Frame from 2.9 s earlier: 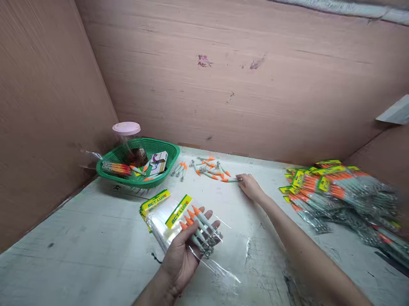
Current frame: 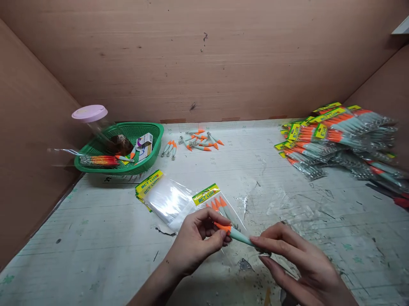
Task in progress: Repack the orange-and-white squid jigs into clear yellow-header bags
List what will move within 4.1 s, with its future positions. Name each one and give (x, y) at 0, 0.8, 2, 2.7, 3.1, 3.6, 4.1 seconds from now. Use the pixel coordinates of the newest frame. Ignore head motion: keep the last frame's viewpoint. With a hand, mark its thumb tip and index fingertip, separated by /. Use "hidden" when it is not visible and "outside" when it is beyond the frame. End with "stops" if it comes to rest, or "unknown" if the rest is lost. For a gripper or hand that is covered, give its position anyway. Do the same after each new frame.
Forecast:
orange-and-white squid jig: (238, 235) (235, 237) (242, 241) (241, 240) (244, 241) (245, 240) (247, 238)
left hand: (234, 232)/(227, 226) (234, 233)/(225, 230) (237, 234)/(237, 240) (235, 238)/(240, 240) (234, 232)/(235, 238) (226, 223)/(225, 235) (235, 239)/(237, 231)
right hand: (268, 258)/(251, 244) (266, 260)/(248, 246) (246, 246)/(239, 245) (248, 246)/(241, 246) (248, 247)/(239, 244) (249, 243)/(241, 243) (253, 243)/(246, 243)

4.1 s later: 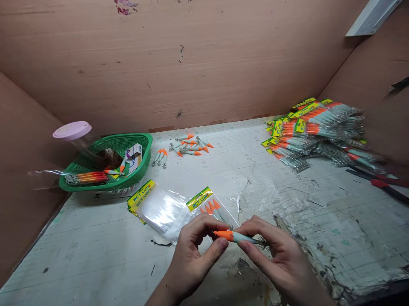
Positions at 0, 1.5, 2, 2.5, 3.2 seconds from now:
orange-and-white squid jig: (237, 237) (244, 162) (240, 163) (222, 164) (213, 174)
right hand: (243, 242)/(236, 243) (249, 160)/(239, 163) (246, 163)/(230, 170) (267, 151)/(246, 156) (245, 206)/(241, 191)

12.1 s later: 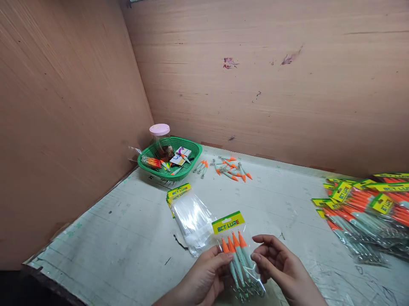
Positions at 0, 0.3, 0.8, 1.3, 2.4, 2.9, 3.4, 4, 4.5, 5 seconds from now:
clear yellow-header bag of squid jigs: (238, 258) (235, 256) (223, 233) (218, 228) hidden hidden (229, 251) stops
orange-and-white squid jig: (185, 157) (185, 157) (185, 157) (185, 157) (185, 157) (182, 155) (199, 178) (238, 218) (232, 217) (237, 213)
orange-and-white squid jig: (242, 173) (242, 173) (242, 173) (241, 172) (244, 201) stops
left hand: (234, 252)/(236, 248) (235, 245)/(238, 241) (222, 219)/(228, 220) (221, 218)/(222, 219) unknown
right hand: (254, 250)/(252, 243) (253, 244)/(250, 235) (238, 194)/(240, 199) (241, 172)/(244, 172) (190, 162)/(191, 162) (180, 157)/(184, 154) (193, 182)/(206, 186) (237, 226)/(244, 241) (229, 224)/(230, 235) (234, 218)/(232, 228)

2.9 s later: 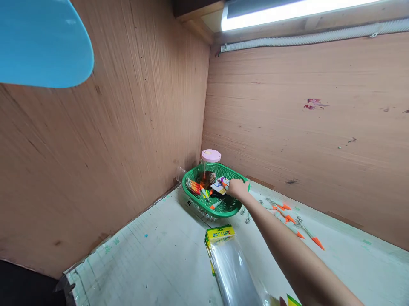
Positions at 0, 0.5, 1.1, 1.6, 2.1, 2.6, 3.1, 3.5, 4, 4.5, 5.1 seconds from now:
orange-and-white squid jig: (226, 186) (289, 250) outside outside outside outside outside outside outside outside outside
right hand: (224, 188)/(228, 185) (287, 259)/(301, 271) outside outside outside outside outside outside outside outside outside

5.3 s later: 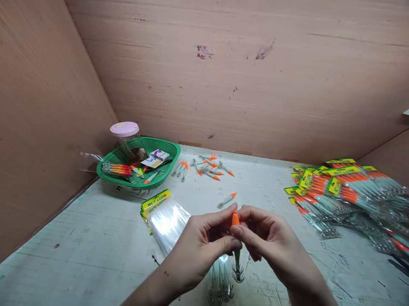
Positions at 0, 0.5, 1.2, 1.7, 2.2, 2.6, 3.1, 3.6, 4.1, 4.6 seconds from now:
orange-and-white squid jig: (236, 241) (237, 239) (242, 242) (248, 250) (251, 253) (247, 246) (246, 242) (245, 238) (217, 206) (217, 206)
left hand: (249, 241)/(249, 213) (250, 238)/(228, 202) (249, 243)/(227, 207) (257, 252)/(230, 210) (258, 253)/(235, 218) (253, 242)/(229, 217) (255, 237)/(225, 215) (251, 237)/(229, 213) (217, 206)/(209, 197) (223, 210)/(211, 196)
right hand: (231, 229)/(232, 234) (233, 223)/(237, 235) (240, 204)/(235, 237) (261, 252)/(240, 235) (259, 239)/(238, 235) (248, 235)/(248, 240) (244, 223)/(240, 229) (264, 218)/(238, 205) (238, 222)/(234, 216) (248, 220)/(239, 212)

